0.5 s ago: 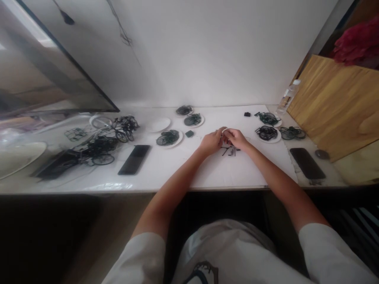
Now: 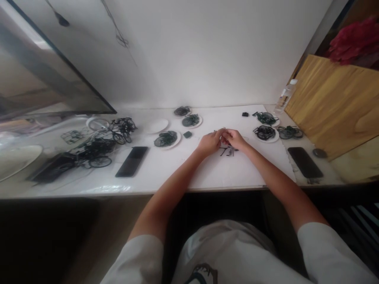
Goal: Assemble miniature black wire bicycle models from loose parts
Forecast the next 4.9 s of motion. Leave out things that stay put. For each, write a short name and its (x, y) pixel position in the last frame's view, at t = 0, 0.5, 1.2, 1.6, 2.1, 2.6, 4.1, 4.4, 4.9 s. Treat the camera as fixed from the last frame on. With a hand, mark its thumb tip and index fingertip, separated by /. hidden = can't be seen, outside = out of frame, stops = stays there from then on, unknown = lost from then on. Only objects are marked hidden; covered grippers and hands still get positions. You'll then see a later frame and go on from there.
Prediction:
left hand: (219, 141)/(224, 130) (222, 143)/(220, 125) (223, 141)/(217, 124) (223, 141)/(220, 127) (224, 143)/(220, 123) (225, 142)/(220, 124) (222, 136)/(220, 132) stops
right hand: (220, 132)/(221, 136) (223, 130)/(221, 133) (223, 130)/(221, 132) (223, 130)/(220, 129) (223, 130)/(218, 128) stops

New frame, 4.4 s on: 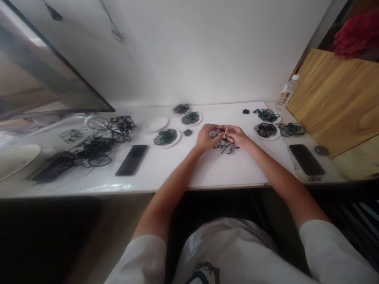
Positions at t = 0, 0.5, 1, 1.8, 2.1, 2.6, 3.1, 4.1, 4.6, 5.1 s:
left hand: (222, 133)/(220, 130) (222, 133)/(218, 130) (222, 135)/(221, 136) (217, 131)/(215, 130) (217, 127)/(218, 126) stops
right hand: (225, 129)/(219, 128) (225, 125)/(218, 128) (224, 126)/(219, 128) (221, 129)/(220, 133) stops

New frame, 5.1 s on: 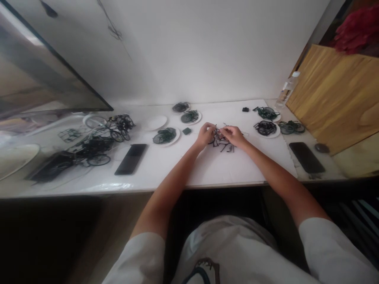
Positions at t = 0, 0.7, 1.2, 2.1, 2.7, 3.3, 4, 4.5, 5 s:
miniature black bicycle frame: (216, 132) (217, 131) (215, 126) (214, 127) hidden hidden (211, 123) (208, 119) (215, 123)
right hand: (219, 129)/(219, 135) (222, 126)/(222, 131) (227, 127)/(224, 128) (233, 128)/(230, 129) (232, 133)/(228, 134) (226, 139)/(230, 138) (227, 130)/(232, 133) (229, 133)/(229, 134) (227, 137)/(227, 137)

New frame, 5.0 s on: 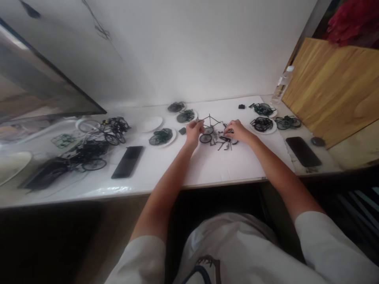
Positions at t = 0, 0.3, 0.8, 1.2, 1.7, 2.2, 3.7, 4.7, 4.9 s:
miniature black bicycle frame: (210, 121) (211, 123) (212, 123) (211, 124) (213, 124) (212, 125) (214, 130) stops
left hand: (204, 121)/(200, 126) (205, 122)/(201, 126) (205, 123)/(203, 123) (205, 123)/(204, 123) (206, 124)/(205, 123) (207, 124)/(206, 124) (211, 129)/(211, 129) stops
right hand: (224, 135)/(224, 135) (223, 134)/(223, 135) (224, 133)/(224, 133) (226, 136)/(224, 135) (226, 136)/(226, 135) (226, 137)/(227, 135) (219, 127)/(222, 125) stops

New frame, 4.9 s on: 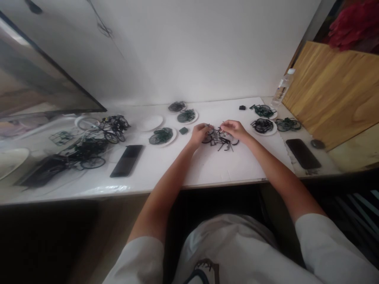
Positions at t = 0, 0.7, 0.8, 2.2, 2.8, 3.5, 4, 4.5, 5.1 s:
miniature black bicycle frame: (214, 131) (214, 132) (214, 132) (214, 130) (213, 124) (209, 119) stops
left hand: (210, 129)/(212, 128) (212, 130)/(212, 130) (211, 130)/(212, 130) (211, 128)/(212, 126) (218, 130)/(217, 131) (212, 125)/(212, 125) stops
right hand: (219, 128)/(221, 128) (220, 132)/(219, 130) (220, 132)/(218, 130) (219, 128)/(219, 134) (221, 124)/(219, 125) (226, 119)/(223, 122) (216, 139)/(219, 139) (214, 145)/(214, 145) (215, 144)/(216, 144)

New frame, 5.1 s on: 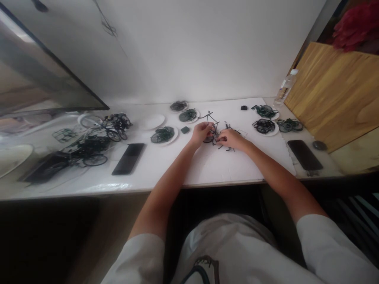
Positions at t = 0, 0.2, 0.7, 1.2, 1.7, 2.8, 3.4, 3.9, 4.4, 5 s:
small black bicycle part: hidden (217, 139) (217, 132) (218, 127) (220, 126) (217, 129) (208, 157) (206, 156) (218, 126) (217, 128)
right hand: (216, 144)/(217, 144) (216, 141)/(219, 144) (216, 134)/(217, 137) (218, 132)/(219, 129) (220, 127)/(219, 125) (218, 131)/(215, 129) (213, 135)/(218, 134) (206, 159)/(206, 159) (217, 129)/(218, 127) (221, 127)/(217, 129)

